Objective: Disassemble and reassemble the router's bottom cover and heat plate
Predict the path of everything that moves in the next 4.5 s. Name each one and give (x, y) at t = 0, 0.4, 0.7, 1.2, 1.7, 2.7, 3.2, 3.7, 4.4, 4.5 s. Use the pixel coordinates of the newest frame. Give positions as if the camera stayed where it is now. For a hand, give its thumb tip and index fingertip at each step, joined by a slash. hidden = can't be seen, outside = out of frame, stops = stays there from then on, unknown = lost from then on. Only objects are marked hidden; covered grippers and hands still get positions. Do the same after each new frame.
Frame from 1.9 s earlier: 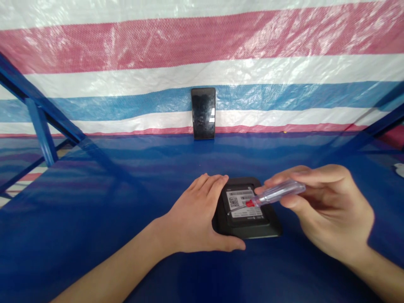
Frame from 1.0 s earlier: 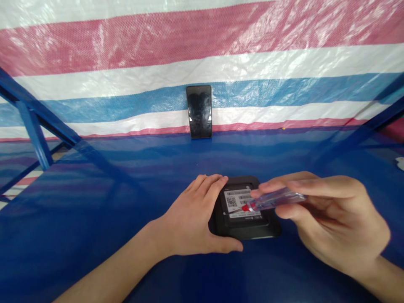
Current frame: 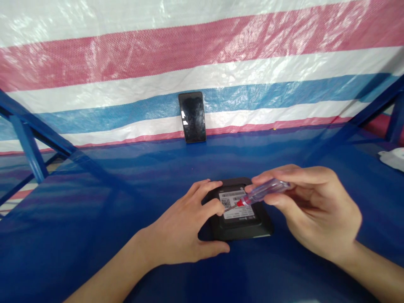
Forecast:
clear screwdriver with red collar: (255, 196) (252, 200) (253, 199) (252, 198) (244, 199) (269, 165) (266, 165) (265, 165) (280, 171) (279, 176)
left hand: (224, 249)/(220, 220) (225, 248)/(219, 214) (225, 249)/(225, 204) (225, 249)/(228, 199) (225, 251)/(227, 198) (221, 249)/(222, 189) unknown
right hand: (264, 196)/(281, 182) (257, 201)/(272, 186) (257, 202)/(274, 184) (251, 199)/(251, 177) (258, 200)/(257, 184) (277, 156)/(285, 138) (279, 156)/(278, 131) (278, 157)/(286, 147) (292, 155)/(303, 136) (290, 158)/(297, 142)

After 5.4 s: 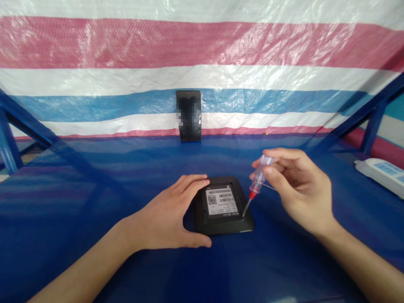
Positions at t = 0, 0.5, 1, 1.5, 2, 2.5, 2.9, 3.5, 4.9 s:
clear screwdriver with red collar: (256, 185) (255, 185) (254, 184) (268, 172) (269, 168) (263, 180) (260, 182) (259, 182) (265, 181)
right hand: (262, 169)/(265, 156) (258, 171)/(263, 153) (259, 173)/(260, 155) (273, 153)/(280, 138) (278, 147)/(281, 137) (275, 157)/(271, 147) (272, 161)/(267, 150) (272, 159)/(268, 150) (271, 164)/(263, 152)

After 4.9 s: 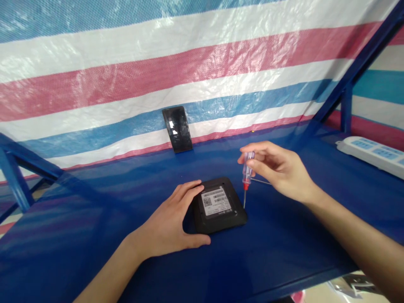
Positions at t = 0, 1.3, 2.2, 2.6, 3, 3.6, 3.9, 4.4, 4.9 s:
clear screwdriver with red collar: (247, 178) (248, 180) (248, 180) (248, 182) (240, 161) (236, 163) (236, 163) (236, 164) (241, 171)
left hand: (205, 238)/(205, 188) (201, 207)/(206, 188) unknown
right hand: (245, 163)/(240, 153) (278, 169)/(274, 165) (258, 175)/(254, 167) (229, 161)/(228, 157) (247, 144)/(249, 140) (245, 148)/(248, 142) (241, 153)/(248, 144) (243, 155)/(248, 143) (246, 157)/(251, 143)

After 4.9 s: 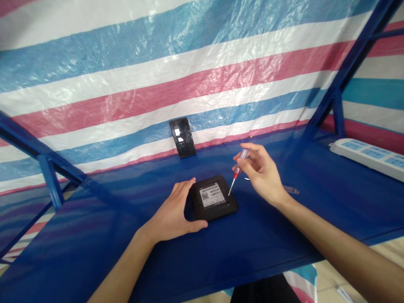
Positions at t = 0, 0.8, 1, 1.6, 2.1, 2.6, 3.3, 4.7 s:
clear screwdriver with red collar: (237, 171) (230, 175) (232, 175) (231, 177) (231, 177) (231, 177) (203, 179) (204, 182)
right hand: (238, 158)/(243, 147) (230, 166)/(234, 154) (233, 164)/(236, 153) (230, 171)/(233, 152) (232, 168)/(231, 154) (232, 169)/(230, 153) (199, 171)/(200, 157) (200, 174)/(204, 163)

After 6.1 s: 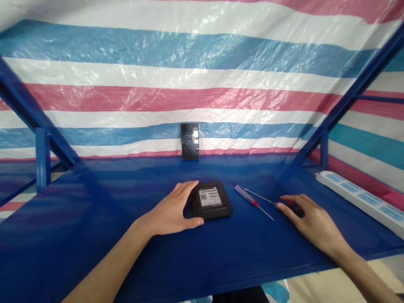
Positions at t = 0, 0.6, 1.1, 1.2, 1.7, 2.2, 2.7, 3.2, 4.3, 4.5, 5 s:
clear screwdriver with teal collar: (275, 204) (277, 214) (270, 211) (272, 211) (274, 213) (266, 203) (247, 201) (248, 201) (270, 197) (261, 195) (261, 196)
left hand: (201, 219)/(199, 182) (201, 229)/(200, 185) (200, 231)/(200, 185) (201, 231)/(200, 185) (202, 232)/(201, 184) (201, 232)/(200, 185) (201, 231)/(200, 186) (201, 230)/(200, 187) (198, 229)/(200, 187) unknown
right hand: (277, 200)/(279, 198) (288, 216)/(285, 212) (277, 214)/(277, 212) (277, 214)/(279, 213) (279, 215)/(284, 218) (269, 196)/(279, 204) (242, 195)/(255, 199) (244, 194)/(258, 200) (279, 195)/(279, 200) (271, 190)/(272, 196) (269, 190)/(272, 197)

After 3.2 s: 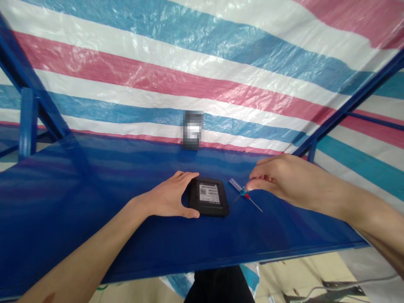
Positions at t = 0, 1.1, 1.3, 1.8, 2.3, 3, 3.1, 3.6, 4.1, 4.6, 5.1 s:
clear screwdriver with teal collar: (244, 192) (264, 190) (257, 187) (255, 187) (255, 183) (246, 175) (251, 176) (251, 190) (248, 174) (253, 186) (246, 173)
right hand: (244, 184)/(254, 190) (272, 189)/(270, 195) (265, 184)/(264, 191) (264, 184)/(264, 191) (263, 177)/(261, 184) (245, 169)/(256, 177) (250, 171)/(257, 178) (256, 187)/(257, 197) (243, 166)/(250, 172) (258, 180)/(259, 191) (237, 165)/(243, 173)

